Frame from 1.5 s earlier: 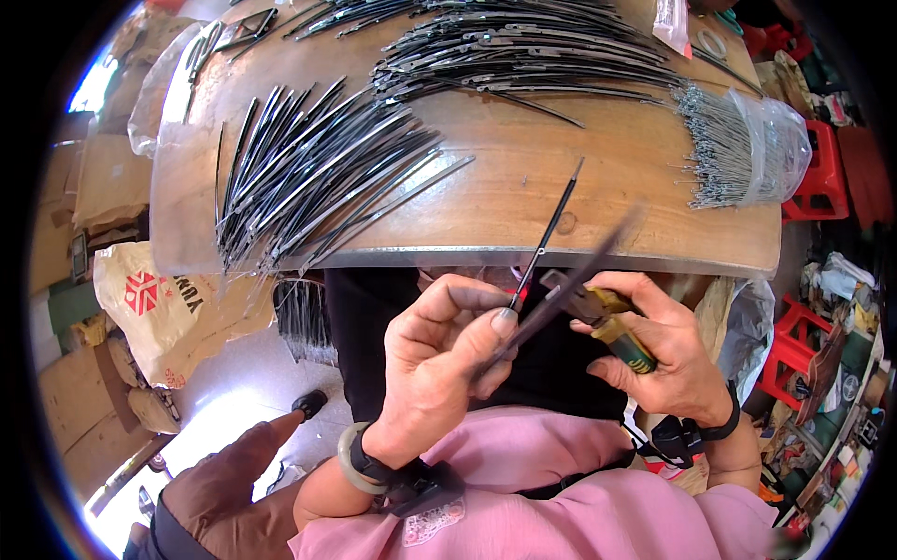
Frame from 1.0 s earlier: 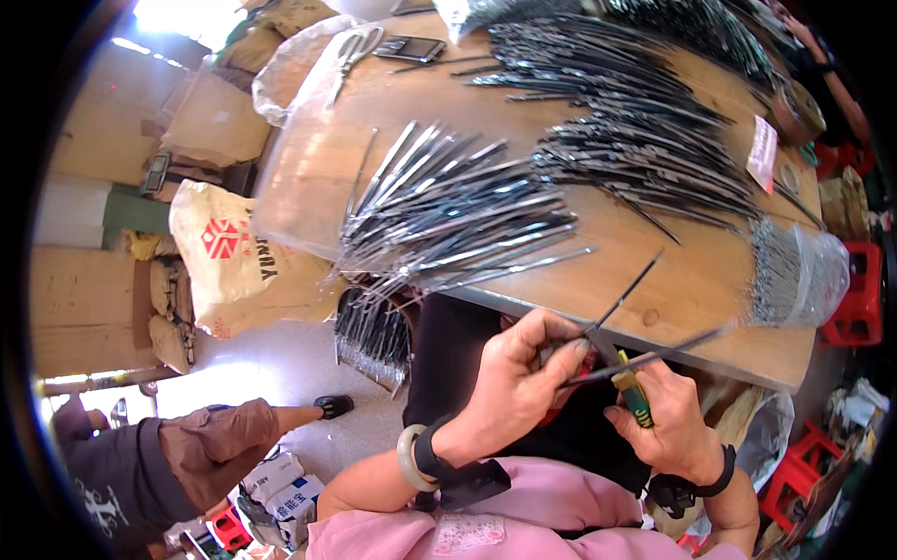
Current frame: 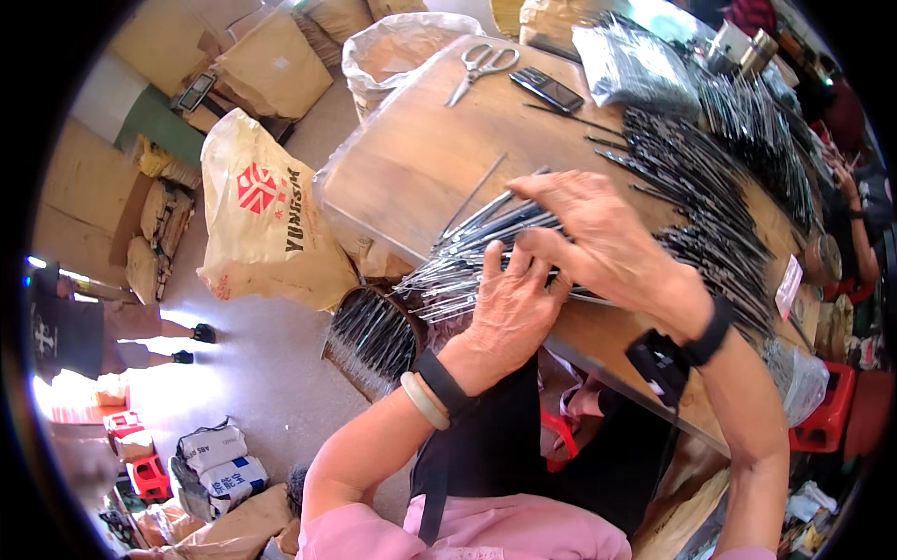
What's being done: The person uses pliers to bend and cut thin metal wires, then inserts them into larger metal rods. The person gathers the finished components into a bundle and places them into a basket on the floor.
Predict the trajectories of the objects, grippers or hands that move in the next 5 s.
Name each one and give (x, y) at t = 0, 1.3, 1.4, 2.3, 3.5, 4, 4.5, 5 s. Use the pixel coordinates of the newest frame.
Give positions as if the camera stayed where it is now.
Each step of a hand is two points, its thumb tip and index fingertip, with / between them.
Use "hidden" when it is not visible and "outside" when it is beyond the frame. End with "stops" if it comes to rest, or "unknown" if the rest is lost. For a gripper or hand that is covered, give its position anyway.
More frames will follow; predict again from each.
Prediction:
bundle of black rods with wires: (498, 255) (488, 293) (486, 306) (634, 244) (526, 448) (519, 457) (517, 439) (539, 453)
hinged black metal rod: hidden hidden hidden hidden (579, 401) (600, 388) (708, 456) (645, 445)
left hand: (551, 300)/(568, 264) (555, 392)/(536, 355) (535, 369)/(509, 318) (663, 307)/(601, 205) (529, 528)/(584, 466) (513, 527)/(577, 458) (522, 506)/(566, 433) (545, 523)/(579, 442)
right hand: (527, 238)/(524, 187) (529, 320)/(511, 276) (521, 332)/(504, 290) (582, 313)/(615, 263) (605, 360)/(584, 360) (640, 274)/(620, 278) (734, 316)/(707, 320) (579, 371)/(579, 368)

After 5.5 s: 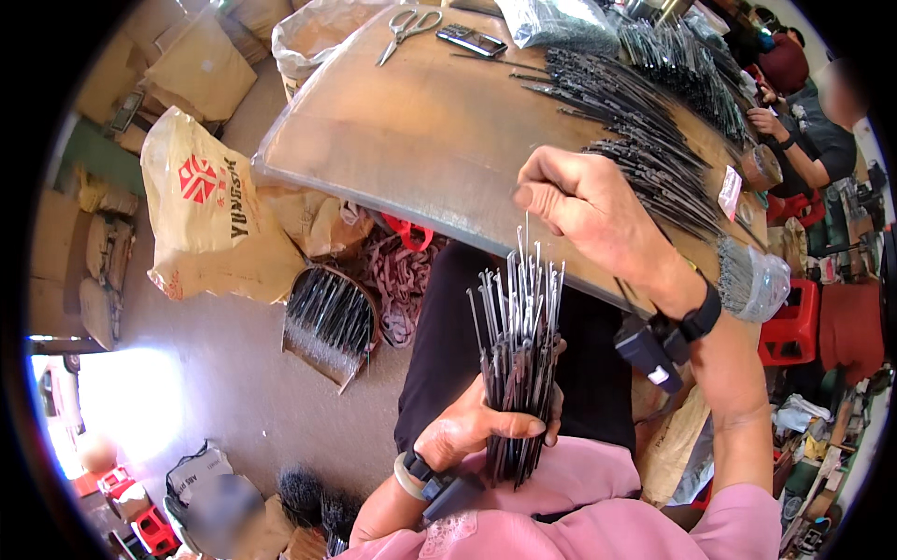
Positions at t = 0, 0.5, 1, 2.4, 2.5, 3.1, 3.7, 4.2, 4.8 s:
bundle of black rods with wires: (519, 364) (520, 374) (486, 347) (504, 114) (515, 117) (513, 120) (485, 238) (477, 298) (367, 252)
hinged black metal rod: (624, 291) (623, 228) (640, 159) hidden hidden hidden hidden hidden hidden
hinged black metal rod: (527, 287) (558, 190) (714, 176) hidden hidden hidden hidden hidden hidden
left hand: (545, 438)/(558, 349) (542, 445)/(558, 352) (525, 395)/(524, 327) (558, 149)/(524, 104) (572, 161)/(518, 99) (555, 155)/(547, 128) (537, 259)/(498, 205) (424, 390)/(393, 346) (339, 426)/(328, 411)
right hand: (517, 189)/(528, 199) (586, 46)/(582, 62) unknown

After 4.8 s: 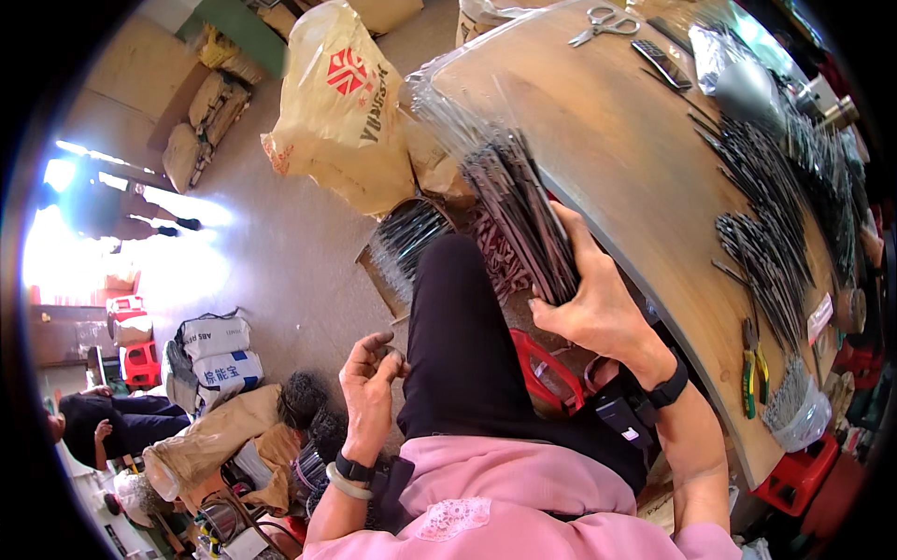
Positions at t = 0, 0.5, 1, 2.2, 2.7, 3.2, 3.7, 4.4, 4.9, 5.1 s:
bundle of black rods with wires: (519, 210) (434, 187) (418, 260) hidden hidden hidden hidden hidden hidden hidden
pale pink fabric strips: hidden hidden hidden (558, 293) (558, 293) (558, 293) (560, 288) (570, 272) (485, 215) (443, 187)
left hand: (395, 355)/(391, 336) (362, 272)/(337, 246) (413, 283)/(405, 233) (421, 273)/(410, 242) (411, 276)/(410, 236) (373, 340)/(372, 317) (451, 328)/(450, 315) (452, 320)/(452, 306) (431, 350)/(432, 339) (419, 374)/(421, 364)
right hand: (538, 298)/(543, 204) (462, 228)/(463, 189) (447, 256)/(426, 248) (420, 278)/(412, 238) (566, 348)/(570, 345) (577, 312)/(602, 295) (579, 292)/(582, 288) (600, 276)/(602, 274) (534, 217)/(535, 212) (498, 198)/(495, 178)

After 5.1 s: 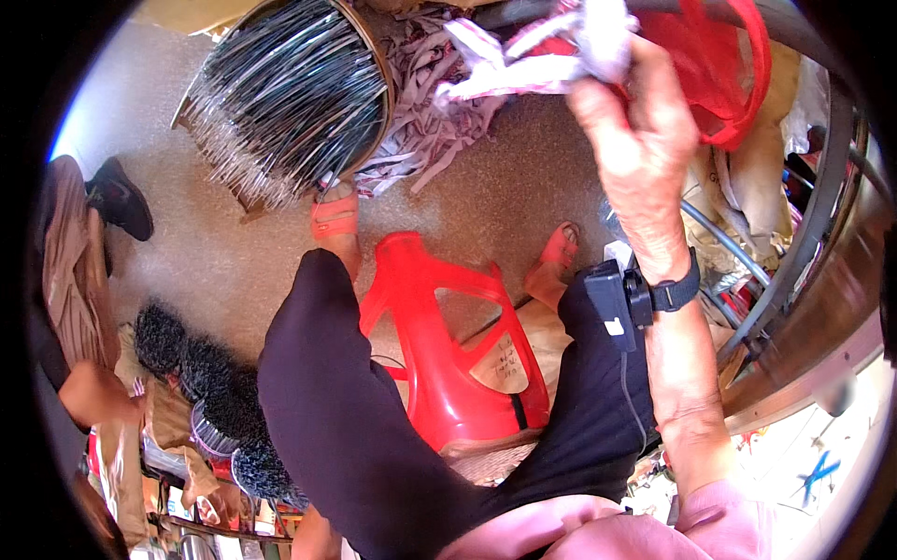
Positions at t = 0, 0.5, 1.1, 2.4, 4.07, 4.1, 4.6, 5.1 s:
left hand: (309, 322)/(306, 300) (314, 422)/(313, 406) (367, 528)/(366, 504) (518, 379)/(524, 372) (756, 406)/(762, 408) (757, 405)/(763, 407) (753, 384)/(758, 386) (760, 387)/(763, 384)
right hand: (575, 84)/(595, 40) (542, 316)/(542, 288) (569, 479)/(578, 468) (672, 479)/(678, 470) (718, 414)/(718, 415) (718, 415)/(718, 417) (708, 475)/(712, 471) (676, 460)/(678, 456)

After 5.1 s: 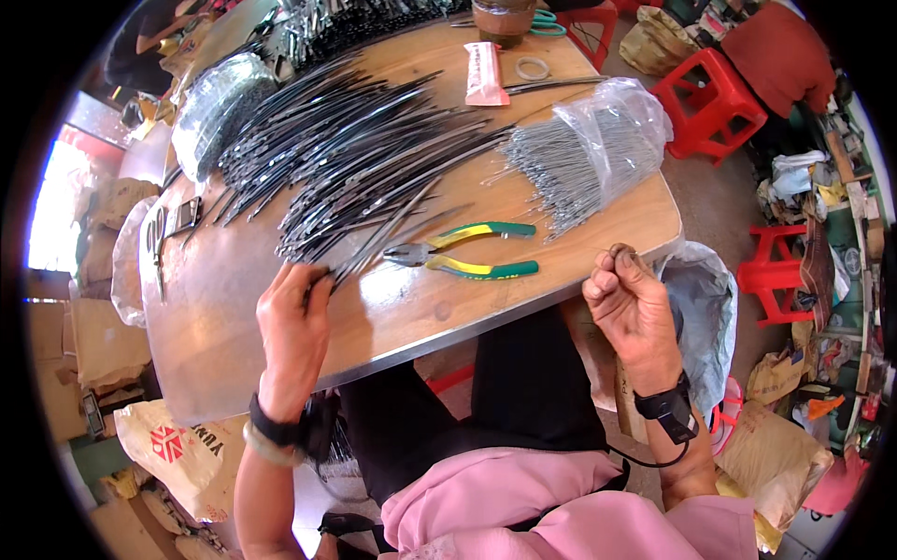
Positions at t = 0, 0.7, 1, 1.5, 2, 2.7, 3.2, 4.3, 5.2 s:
green and yellow pliers: (454, 252) (454, 252) (454, 252) (454, 252) (454, 252) (454, 252) (449, 253) (505, 385) (502, 211)
hinged black metal rod: (367, 249) (404, 340) (417, 384) (432, 379) (456, 371) (475, 389) (361, 380) (490, 387) (282, 326)
thin silver wire: (573, 257) (523, 332) (540, 346) (541, 370) (522, 384) (481, 416) hidden hidden hidden
left hand: (320, 283)/(320, 275) (401, 402)/(410, 381) (447, 406)/(447, 389) (474, 409)/(476, 398) (480, 421)/(483, 417) (470, 422)/(484, 405) (380, 388)/(398, 387) (449, 389)/(438, 391) (331, 322)/(320, 291)
right hand: (632, 253)/(622, 251) (602, 300)/(594, 288) (594, 324)/(595, 315) (558, 366)/(560, 356) (550, 368)/(550, 364) (509, 402)/(507, 394) (485, 292)/(479, 246) (525, 415)/(525, 385) (548, 222)/(551, 210)

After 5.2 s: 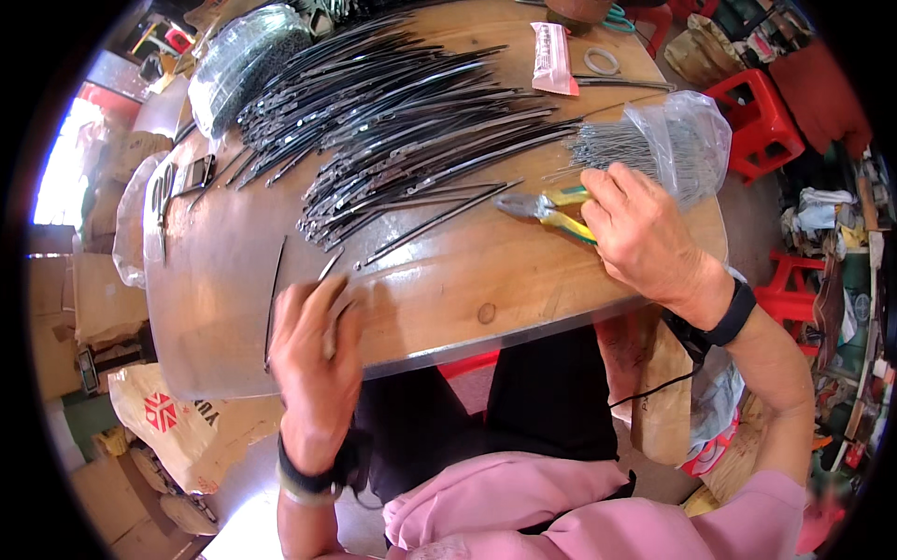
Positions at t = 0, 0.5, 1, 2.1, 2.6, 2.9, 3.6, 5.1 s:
green and yellow pliers: (554, 210) (729, 223) (669, 297) (515, 383) (565, 373) (533, 396) (545, 208) (711, 284)
hinged black metal rod: (435, 224) (384, 242) (395, 350) (484, 378) (487, 368) (500, 378) (303, 320) hidden
thin silver wire: hidden (616, 257) (579, 347) (507, 428) hidden hidden hidden hidden
left hand: (346, 316)/(336, 279) (331, 289)/(332, 278) (462, 419)/(470, 371) (499, 417)/(510, 396) (479, 397)/(490, 401) (474, 385)/(479, 387) (275, 344)/(247, 322) (508, 115)/(491, 105)
right hand: (599, 228)/(605, 216) (677, 256)/(683, 241) (677, 333)/(666, 317) (565, 396)/(556, 383) (561, 425)/(561, 380) (546, 429)/(548, 400) (592, 228)/(589, 217) (702, 318)/(699, 301)

